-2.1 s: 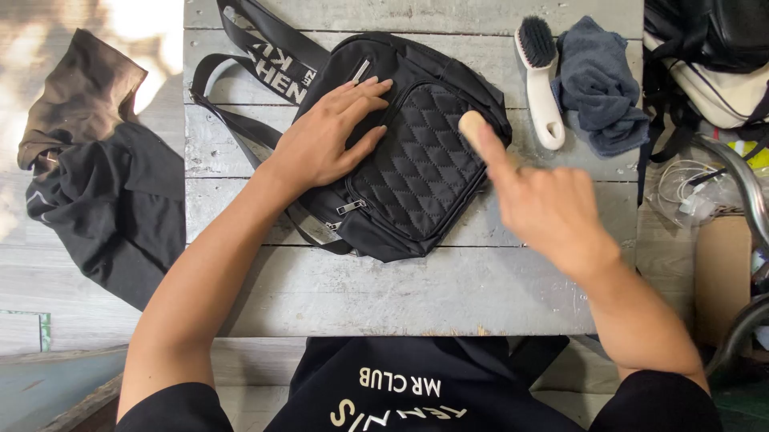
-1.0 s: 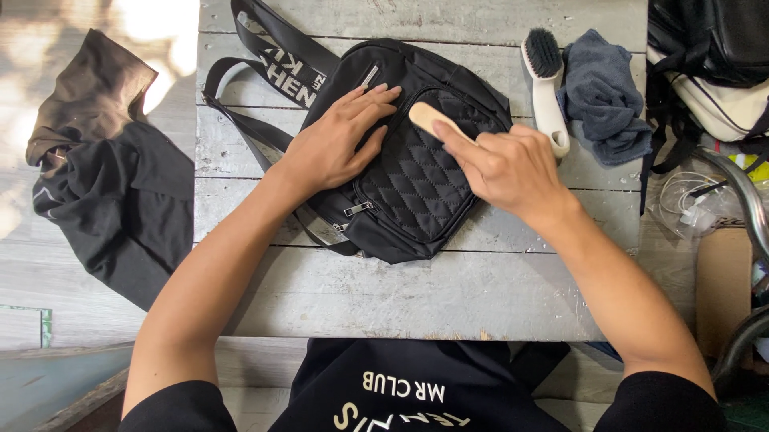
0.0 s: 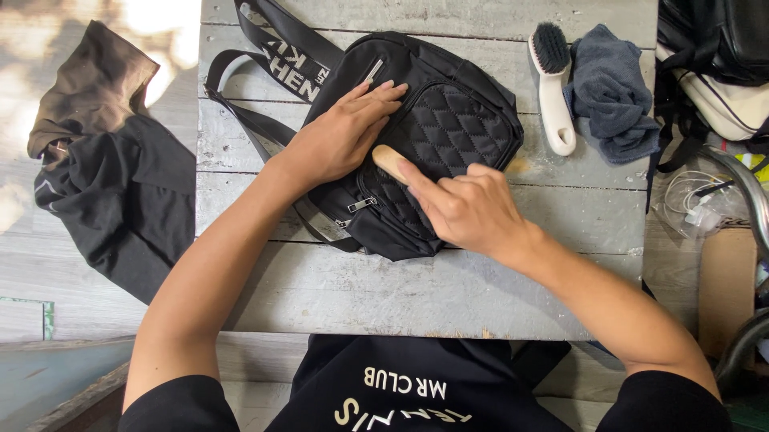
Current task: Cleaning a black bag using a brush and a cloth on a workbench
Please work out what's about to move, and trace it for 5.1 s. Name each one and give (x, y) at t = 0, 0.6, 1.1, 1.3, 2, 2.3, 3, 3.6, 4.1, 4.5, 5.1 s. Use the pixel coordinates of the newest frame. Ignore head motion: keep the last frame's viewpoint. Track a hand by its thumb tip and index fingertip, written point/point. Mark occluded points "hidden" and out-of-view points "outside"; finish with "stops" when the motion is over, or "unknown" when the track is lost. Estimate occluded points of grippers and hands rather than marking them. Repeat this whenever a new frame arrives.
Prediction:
black quilted backpack: (410, 145) (410, 145) (411, 145) (411, 145) (411, 145) (411, 145) (409, 143) (410, 142) (410, 144) (411, 143) (403, 130)
wooden brush: (400, 169) (406, 210) (433, 205) (451, 187) (512, 129) (495, 112) (413, 144) (378, 194) (412, 203) (430, 214) (447, 197)
left hand: (388, 120)/(403, 107) (386, 122)/(401, 108) (386, 122)/(401, 109) (387, 123)/(400, 110) (391, 132)/(402, 111) (394, 134)/(406, 107) (383, 130)/(404, 106) (367, 121)/(402, 104) (396, 129)/(405, 104) (396, 124)/(403, 102) (382, 108)/(389, 88)
right hand: (419, 188)/(395, 159) (434, 229)/(405, 203) (465, 216)/(423, 193) (487, 208)/(451, 179) (529, 156)/(501, 126) (510, 138)/(487, 111) (431, 162)/(412, 140) (405, 212)/(378, 185) (439, 224)/(405, 195) (455, 223)/(420, 194) (459, 221)/(430, 198)

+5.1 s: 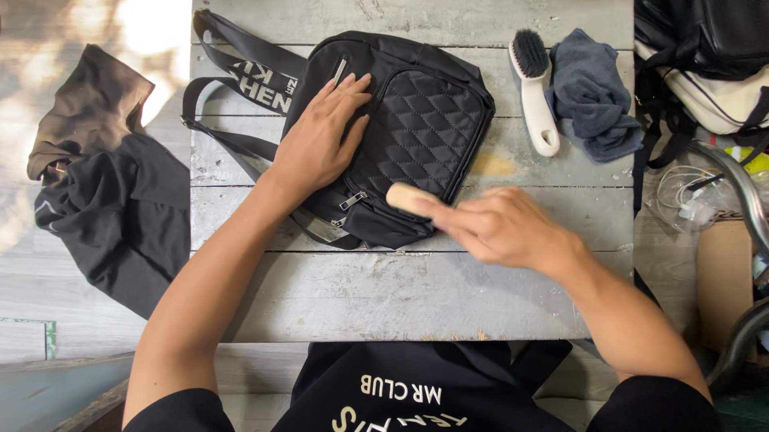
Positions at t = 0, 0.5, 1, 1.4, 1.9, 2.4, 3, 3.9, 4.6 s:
black quilted backpack: (387, 139) (386, 143) (359, 170) (359, 170) (351, 142) (341, 126) (335, 130) (332, 132) (330, 140)
wooden brush: (418, 203) (533, 76) (487, 104) (472, 107) stops
white brush with grey grip: (535, 91) (535, 91) (535, 91) (540, 89) (548, 85) (490, 118) (442, 158) (424, 168) (437, 158)
left hand: (366, 119)/(372, 100) (364, 132)/(376, 111) (344, 151)/(387, 143) (400, 169)/(397, 141) (389, 132)/(392, 117) (389, 124)/(389, 104) (391, 143)/(388, 122) (378, 130)/(382, 128) (379, 144)/(381, 143)
right hand: (445, 226)/(415, 204) (537, 103)/(543, 70) (483, 129)/(485, 100) (521, 115)/(545, 87) (533, 119)/(550, 80) (478, 148)/(491, 125) (455, 180)/(452, 161) (441, 186)/(423, 152) (448, 178)/(433, 142)

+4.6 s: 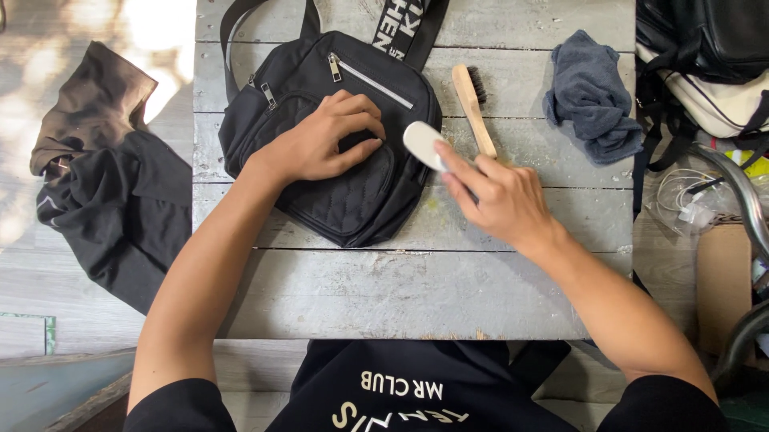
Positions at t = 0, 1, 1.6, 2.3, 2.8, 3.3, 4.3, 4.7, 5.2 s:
black quilted backpack: (333, 138) (321, 159) (340, 195) stops
white brush with grey grip: (440, 156) (427, 176) (417, 215) (402, 184) (366, 139) (345, 144) (381, 177) (368, 162) (429, 203)
left hand: (381, 143)/(383, 142) (341, 98)/(321, 52) (372, 130)/(335, 91) (345, 106)/(340, 92) (320, 91)/(340, 93) stops
right hand: (450, 177)/(435, 142) (444, 198)/(428, 164) (431, 243)/(407, 207) (413, 207)/(392, 176) (371, 162)/(360, 129) (349, 168)/(336, 138) (389, 198)/(372, 168) (373, 181)/(362, 160) (439, 226)/(422, 195)

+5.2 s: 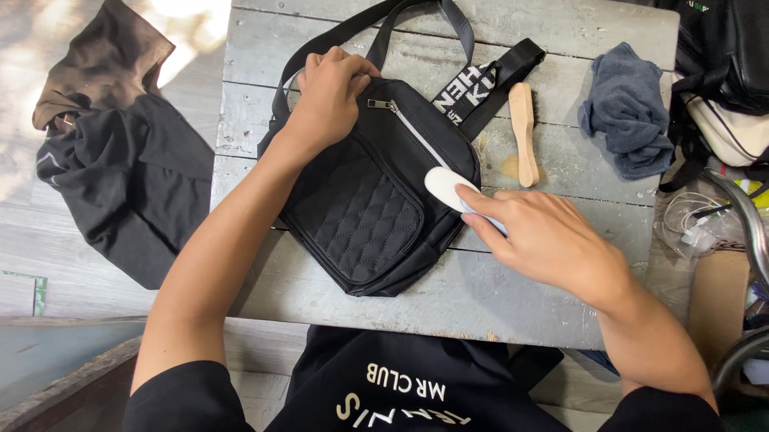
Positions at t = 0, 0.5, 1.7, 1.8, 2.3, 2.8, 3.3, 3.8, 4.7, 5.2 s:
black quilted backpack: (369, 186) (369, 186) (371, 182) (375, 183) (376, 173) (401, 146) (438, 122) (453, 121) (446, 105) (448, 99)
white brush with grey grip: (465, 199) (441, 180) (470, 164) (523, 139) (585, 114) (547, 130) (579, 119) (513, 183) (535, 157) (559, 133)
left hand: (358, 79)/(376, 78) (359, 79)/(376, 78) (408, 94)/(394, 71) (427, 126)/(421, 83) (403, 110)/(381, 70) (346, 95)/(300, 94) (341, 146)/(348, 95) (441, 113)/(429, 37) (392, 106)/(346, 63) (429, 215)/(453, 116)
right hand: (474, 223)/(456, 191) (447, 203)/(438, 179) (472, 188)/(462, 152) (522, 168)/(532, 129) (567, 135)/(586, 137) (525, 161)/(564, 161) (553, 142)/(597, 146) (483, 232)/(541, 195) (513, 178)/(556, 167) (558, 158)/(564, 123)

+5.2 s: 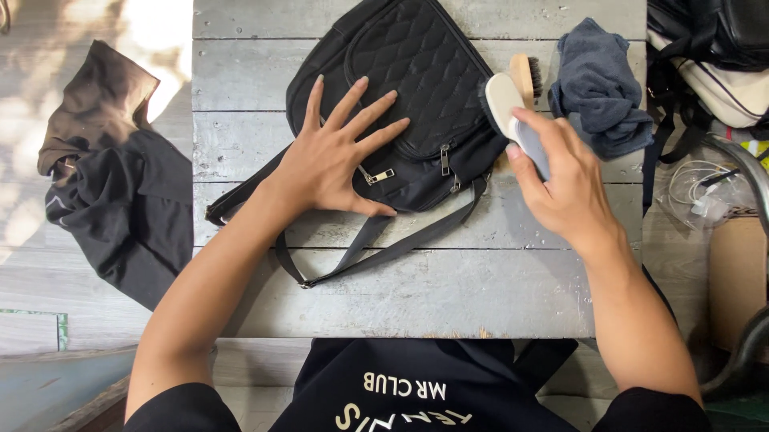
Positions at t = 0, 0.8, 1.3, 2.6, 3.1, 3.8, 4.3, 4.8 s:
white brush with grey grip: (514, 124) (496, 138) (474, 153) (508, 142) (448, 192) (435, 201) (442, 198) (447, 179)
right hand: (516, 149)/(518, 112) (494, 162)/(498, 122) (474, 178)/(473, 137) (505, 170)/(507, 130) (458, 217)/(444, 180) (441, 224)/(429, 189) (454, 218)/(436, 188) (447, 204)/(441, 167)

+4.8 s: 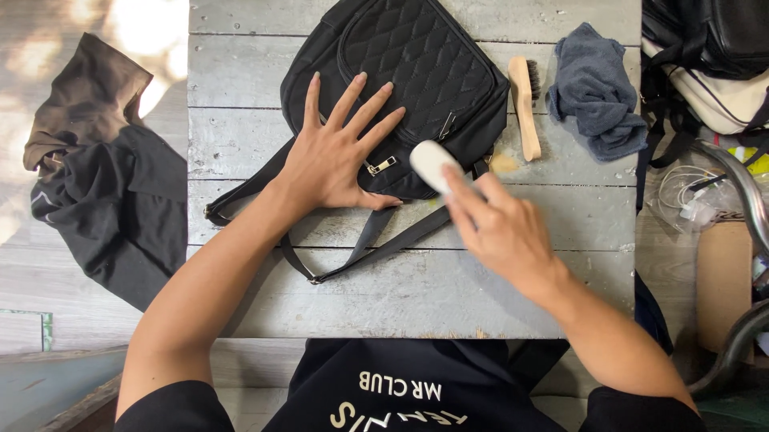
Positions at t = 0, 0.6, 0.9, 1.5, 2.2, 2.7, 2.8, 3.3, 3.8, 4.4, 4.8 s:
white brush with grey grip: (447, 179) (446, 180) (424, 178) (411, 173) (438, 180) (467, 167) (436, 182) (425, 189) (443, 180) (406, 218) (391, 249)
left hand: (403, 208)/(403, 107) (376, 157)/(380, 145) (362, 154)/(372, 145) (353, 149)/(365, 147) (359, 152)/(359, 161) (364, 159)/(360, 159) (370, 158)/(361, 158) (375, 152)/(364, 151) (368, 156)/(374, 137) stops
right hand: (447, 204)/(442, 167) (452, 203)/(438, 173) (440, 202)/(412, 172) (419, 189)/(401, 164) (452, 199)/(430, 172) (481, 183)/(461, 162) (448, 202)/(429, 177) (438, 211)/(420, 187) (456, 198)/(436, 171) (422, 236)/(404, 213) (404, 265)/(385, 247)

